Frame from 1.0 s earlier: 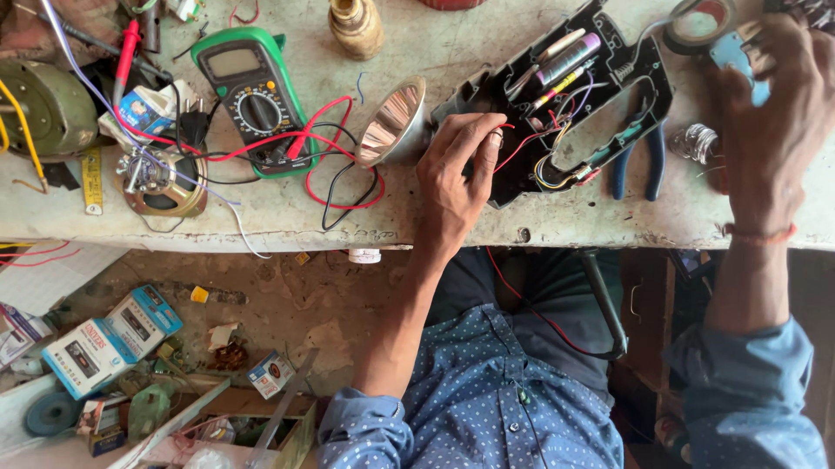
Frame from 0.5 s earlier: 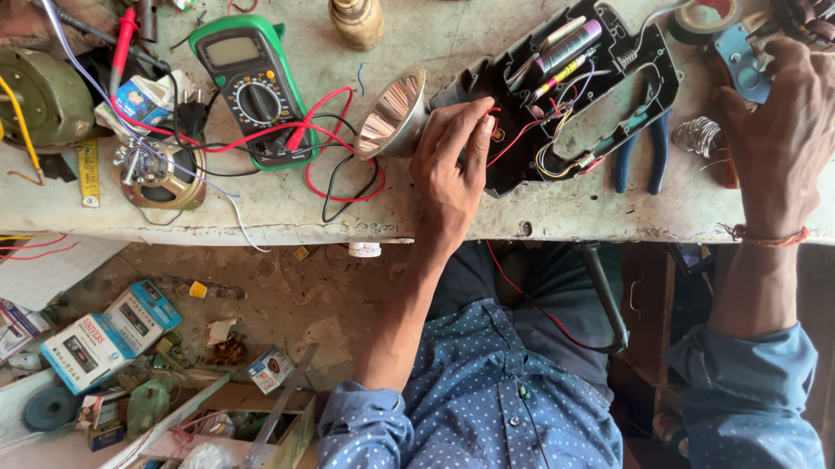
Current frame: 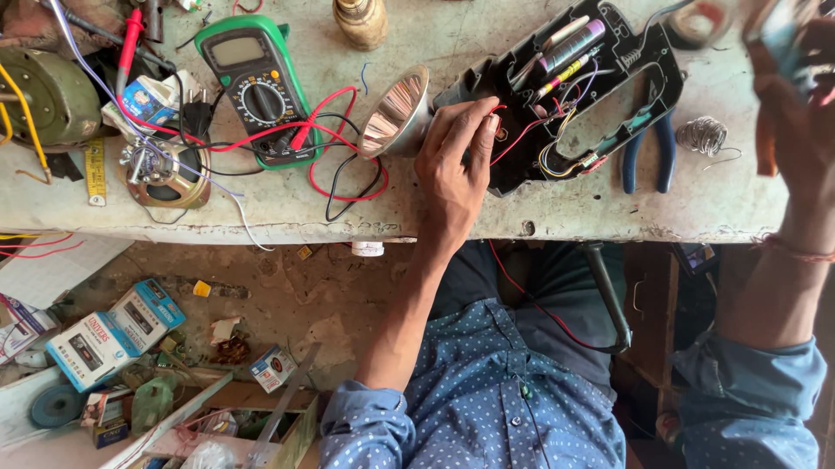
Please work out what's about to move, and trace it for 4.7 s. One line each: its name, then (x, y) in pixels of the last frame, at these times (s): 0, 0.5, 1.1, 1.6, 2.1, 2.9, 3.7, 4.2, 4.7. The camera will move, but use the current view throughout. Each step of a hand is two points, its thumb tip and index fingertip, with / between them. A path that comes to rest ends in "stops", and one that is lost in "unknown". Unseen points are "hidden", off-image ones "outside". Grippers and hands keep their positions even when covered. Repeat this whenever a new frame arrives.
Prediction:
blue and orange wire stripper: (780, 52) (794, 79) (627, 173) (584, 173) (575, 177) (589, 163) (717, 132) (624, 166) (587, 172)
left hand: (491, 118)/(491, 98) (503, 125)/(503, 105) (511, 128)/(510, 106) (512, 131)/(509, 118) (513, 132)/(512, 116) (516, 133)/(516, 117) (497, 123)/(502, 104) (503, 123)/(502, 110) (508, 126)/(506, 114)
right hand: (764, 77)/(786, 52) outside/(814, 47) (607, 246)/(593, 165) (569, 257)/(548, 160) (566, 234)/(554, 147) (566, 204)/(570, 140) (703, 188)/(661, 137) (604, 243)/(581, 173) (584, 239)/(562, 188)

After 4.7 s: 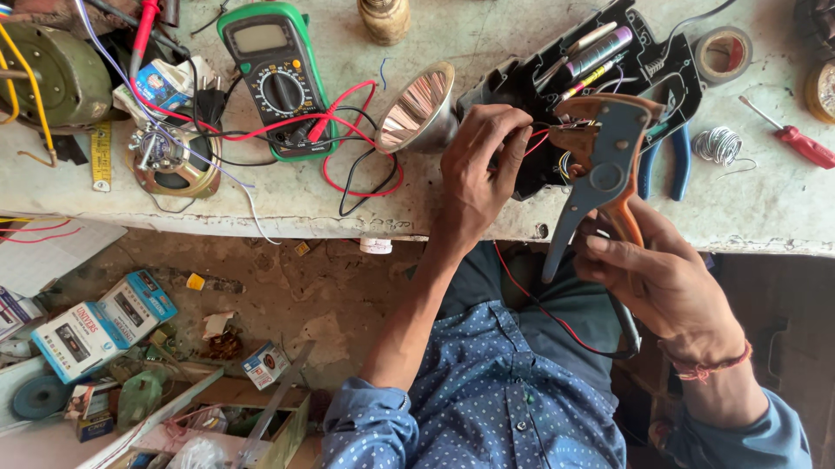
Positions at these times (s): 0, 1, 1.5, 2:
blue and orange wire stripper: (605, 177) (593, 181) (597, 177) (710, 125)
right hand: (600, 243)/(578, 192) (588, 234)/(571, 185) (593, 219)/(577, 169) (662, 198)/(699, 137)

